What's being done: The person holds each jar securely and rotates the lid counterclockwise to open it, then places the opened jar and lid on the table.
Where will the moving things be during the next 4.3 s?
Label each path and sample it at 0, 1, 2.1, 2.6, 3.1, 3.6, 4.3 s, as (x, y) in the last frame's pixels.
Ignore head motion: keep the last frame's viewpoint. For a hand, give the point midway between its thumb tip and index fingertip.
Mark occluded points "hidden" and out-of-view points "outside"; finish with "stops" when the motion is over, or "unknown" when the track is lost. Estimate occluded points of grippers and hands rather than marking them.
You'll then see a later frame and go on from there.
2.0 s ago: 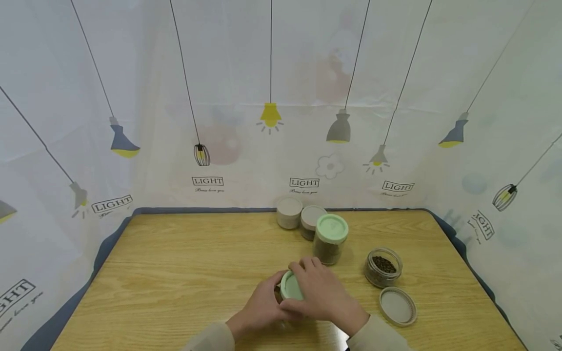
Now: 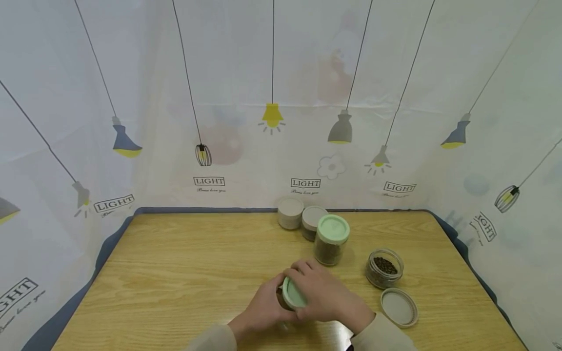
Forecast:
clear jar of coffee beans: (288, 297) (289, 297) (288, 297) (291, 289) (296, 281) (300, 274) (322, 273)
mint green lid: (299, 292) (299, 290) (298, 287) (309, 282) (325, 286) (338, 299) (354, 310)
left hand: (302, 285) (302, 286) (302, 286) (302, 282) (301, 276) (304, 269) (326, 270)
right hand: (288, 285) (289, 285) (289, 278) (300, 275) (314, 277) (325, 290) (341, 300)

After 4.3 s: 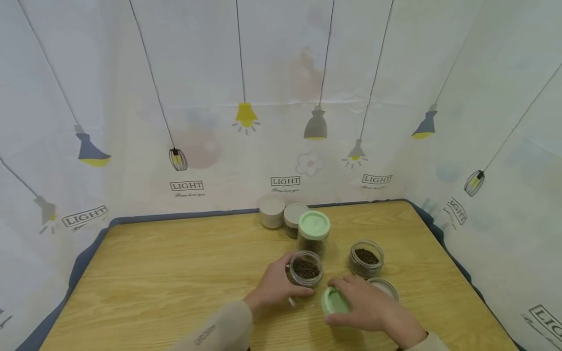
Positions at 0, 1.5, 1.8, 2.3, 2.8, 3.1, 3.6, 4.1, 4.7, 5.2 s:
clear jar of coffee beans: (305, 270) (329, 269) (330, 268) (332, 267) (333, 267) (334, 267) (334, 263) stops
mint green lid: (336, 303) (346, 323) (346, 321) (346, 318) (344, 313) (341, 311) (339, 307) (340, 306) (338, 302) (339, 301)
left hand: (309, 267) (330, 263) (332, 262) (332, 263) (332, 263) (333, 263) (332, 260) (332, 261) (331, 259) (318, 263)
right hand: (324, 295) (337, 314) (339, 314) (343, 312) (341, 309) (339, 308) (338, 305) (338, 302) (335, 299) (339, 295)

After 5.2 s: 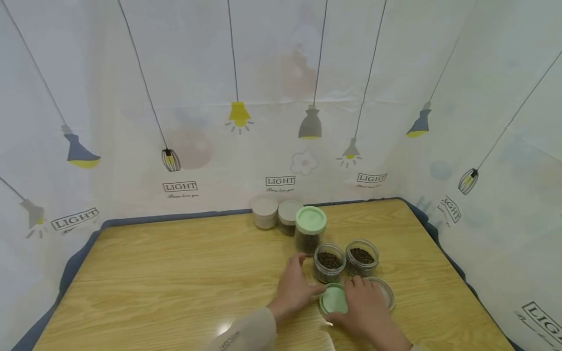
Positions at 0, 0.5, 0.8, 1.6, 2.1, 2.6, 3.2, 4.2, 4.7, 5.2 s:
small clear jar: (265, 219) (265, 219) (265, 219) (265, 219) (265, 219) (265, 220) (264, 221) (251, 240) (249, 272) (252, 283)
light gray lid: (265, 206) (265, 206) (265, 206) (265, 206) (265, 206) (265, 206) (263, 208) (250, 226) (249, 254) (257, 271)
left hand: (314, 263) (275, 251) (254, 244) (253, 230) (260, 218) (265, 214) (266, 214) (254, 230) (254, 257) (261, 270)
right hand: (335, 295) (330, 278) (309, 276) (280, 280) (277, 281) (276, 281) (276, 282) (277, 280) (275, 275) (262, 264)

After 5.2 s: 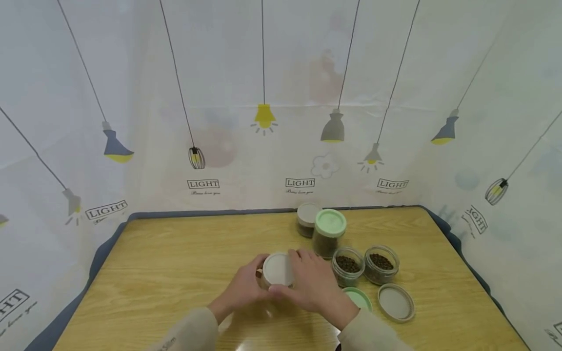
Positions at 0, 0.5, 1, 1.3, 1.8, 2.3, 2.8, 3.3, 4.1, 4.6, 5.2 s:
small clear jar: (272, 281) (277, 287) (277, 290) stops
light gray lid: (278, 269) (286, 276) (287, 280) (285, 281) (285, 286) (286, 288) (287, 284) stops
left hand: (280, 269) (288, 277) (290, 282) (288, 283) (289, 287) stops
right hand: (282, 264) (283, 272) (284, 276) (283, 278) (280, 280) (276, 281) (283, 275) (283, 279) (277, 273) (280, 275) (281, 278)

